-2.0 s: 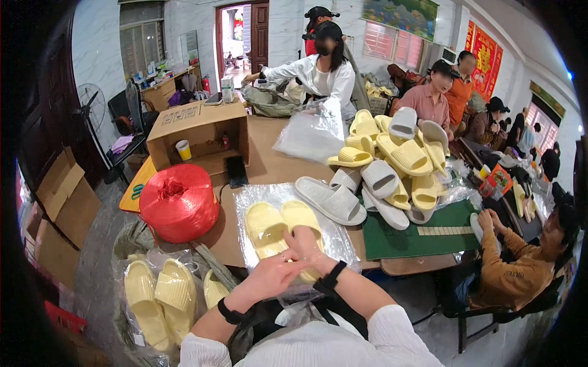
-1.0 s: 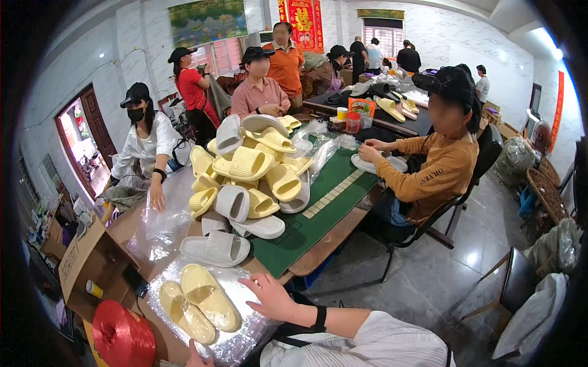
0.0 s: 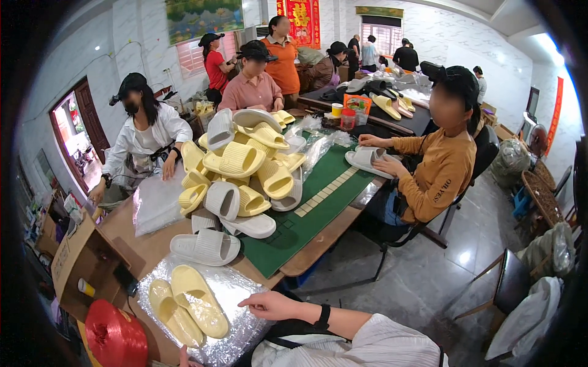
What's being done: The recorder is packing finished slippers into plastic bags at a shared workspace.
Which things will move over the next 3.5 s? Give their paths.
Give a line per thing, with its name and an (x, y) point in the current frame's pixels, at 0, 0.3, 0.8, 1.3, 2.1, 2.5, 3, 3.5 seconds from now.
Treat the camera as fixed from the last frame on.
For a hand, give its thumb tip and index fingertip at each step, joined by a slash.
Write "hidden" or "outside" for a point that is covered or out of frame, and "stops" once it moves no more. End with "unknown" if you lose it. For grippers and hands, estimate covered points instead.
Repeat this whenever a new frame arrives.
left hand: outside/(184, 348) outside/(188, 355) outside/(191, 358) outside/(198, 358) (191, 346)/(195, 349) (193, 341)/(195, 351) (199, 336)/(188, 339) (183, 327)/(182, 329)
right hand: (254, 310)/(239, 303) (258, 311)/(242, 308) (256, 317)/(243, 310) (248, 310)/(246, 307) (243, 283)/(244, 282) (221, 315)/(208, 302) (222, 314)/(212, 294) (221, 311)/(212, 290)

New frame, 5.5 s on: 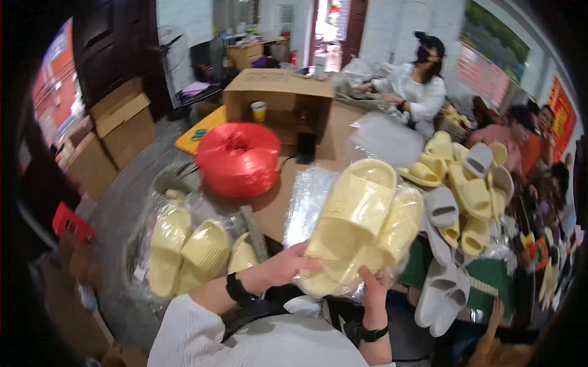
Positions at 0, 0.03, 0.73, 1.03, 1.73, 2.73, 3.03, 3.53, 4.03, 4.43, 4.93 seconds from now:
pair of yellow slippers: (363, 228) (362, 225) (152, 235) (176, 196) (198, 199) stops
clear plastic bag: (363, 233) (362, 230) (157, 239) (177, 201) (183, 201) stops
pair of grey slippers: (443, 297) (443, 297) (443, 297) (443, 297) (443, 297) (443, 297) (443, 297) (443, 297) (439, 294) (438, 302) (401, 290)
left hand: (320, 263)/(332, 244) (322, 265)/(330, 243) (124, 241)/(134, 239) (152, 204)/(155, 203) (195, 160)/(189, 138) outside/(500, 356) (444, 337)/(453, 325) (316, 255)/(319, 229) (317, 257)/(318, 229) (317, 257)/(320, 229) (320, 264)/(330, 236)
right hand: (360, 266)/(368, 256) (359, 266)/(367, 256) (296, 291)/(296, 279) (303, 289)/(303, 282) (343, 280)/(344, 276) (376, 262)/(379, 260) (374, 261)/(377, 260) (397, 275)/(404, 270) (438, 290)/(444, 296) (441, 305)/(439, 313) (403, 305)/(407, 300)

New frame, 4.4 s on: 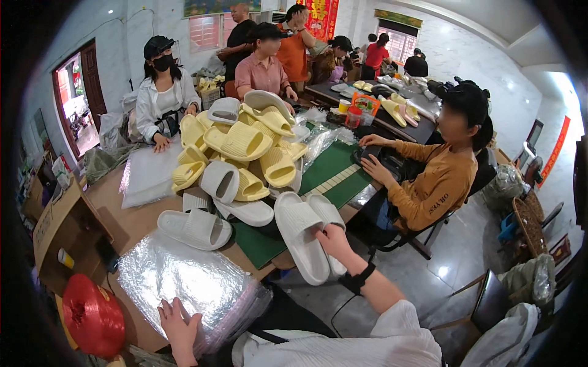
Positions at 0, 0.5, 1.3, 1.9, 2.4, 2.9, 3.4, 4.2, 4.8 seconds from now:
pair of grey slippers: (311, 235) (266, 272) (245, 298) (248, 320) (242, 334) (199, 310) (163, 277) (161, 288) (161, 288)
clear plastic bag: (188, 286) (188, 286) (188, 286) (175, 279) (175, 283) (177, 292) (173, 289) (180, 290) (180, 288)
left hand: (199, 319)/(174, 301) (203, 323)/(182, 300) (214, 329)/(197, 305) (190, 306)/(190, 297) (185, 314)/(184, 301) (203, 324)/(200, 308) (190, 338)/(189, 321) (174, 352)/(156, 331) (191, 359)/(174, 342)
right hand: (315, 233)/(323, 238) (283, 278)/(281, 270) (261, 307)/(256, 295) (272, 317)/(266, 310) (263, 334)/(261, 325) (216, 314)/(221, 308) (166, 282)/(175, 278) (240, 301)/(228, 301) (225, 272)/(231, 274)

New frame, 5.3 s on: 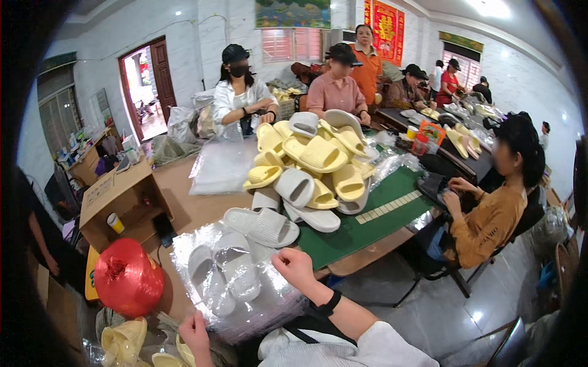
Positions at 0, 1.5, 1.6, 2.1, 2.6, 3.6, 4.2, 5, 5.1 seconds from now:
pair of grey slippers: (225, 272) (225, 272) (225, 272) (224, 267) (236, 269) (229, 262) (235, 254) stops
clear plastic bag: (234, 277) (242, 264) (237, 270) (233, 272) (224, 276) (224, 276) (228, 272) stops
left hand: (201, 313)/(204, 321) (233, 304)/(211, 297) (234, 305)/(209, 300) (227, 304)/(209, 295) (212, 295)/(202, 289) (222, 303)/(209, 297) (223, 301)/(210, 294) stops
right hand: (273, 257)/(282, 263) (258, 281)/(259, 261) (258, 283)/(257, 262) (256, 285)/(255, 265) (249, 282)/(249, 262) unknown

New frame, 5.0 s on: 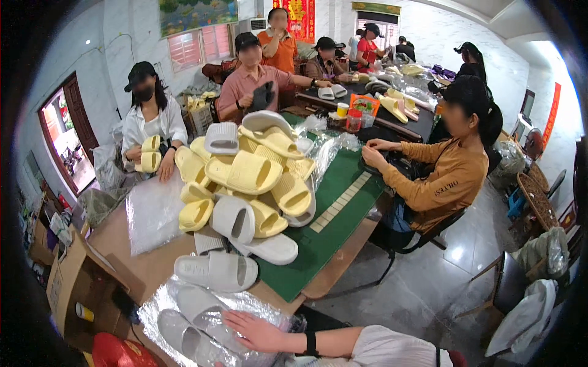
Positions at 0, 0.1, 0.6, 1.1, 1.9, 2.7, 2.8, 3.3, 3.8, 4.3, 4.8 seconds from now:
pair of grey slippers: (198, 328) (198, 328) (198, 332) (187, 323) (194, 324) (176, 328) (174, 348) hidden hidden hidden hidden
clear plastic bag: (206, 328) (207, 328) (198, 327) (182, 313) (188, 315) (173, 329) (171, 346) hidden hidden hidden hidden
left hand: (218, 364)/(202, 360) (219, 361)/(203, 358) (221, 366)/(203, 361) outside outside outside/(204, 365) outside unknown
right hand: (239, 338)/(225, 320) (240, 336)/(226, 317) (252, 344)/(235, 322) (261, 342)/(241, 329) (273, 343)/(258, 334) (232, 323)/(228, 313) (231, 340)/(228, 332) outside (259, 322)/(243, 302) (265, 327)/(242, 301) (321, 302)/(297, 296)

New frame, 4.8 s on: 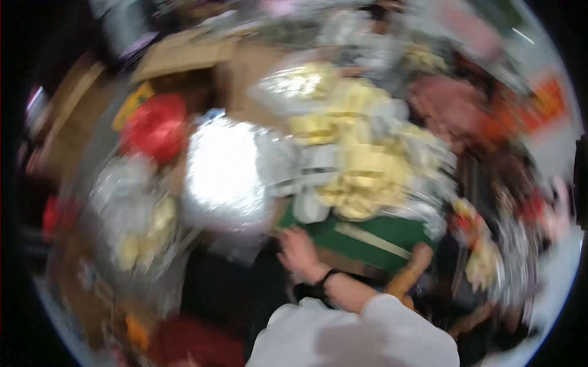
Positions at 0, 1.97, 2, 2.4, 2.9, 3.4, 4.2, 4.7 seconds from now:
green woven sack: (136, 225) (153, 214) (152, 212) (133, 220) (144, 233) (111, 232) (136, 289) (138, 275)
left hand: (190, 331)/(170, 332) (160, 262)/(162, 268) (160, 259)/(161, 263) (136, 286)/(134, 283) (146, 303)/(148, 297) (100, 301)/(103, 297) (145, 344)/(148, 346) (197, 357)/outside
right hand: (293, 248)/(293, 230) (187, 166)/(195, 165) (188, 161)/(194, 162) (169, 183)/(168, 178) (167, 169)/(177, 173) (110, 136)/(106, 146) (112, 243)/(113, 237) (117, 254)/(116, 247)

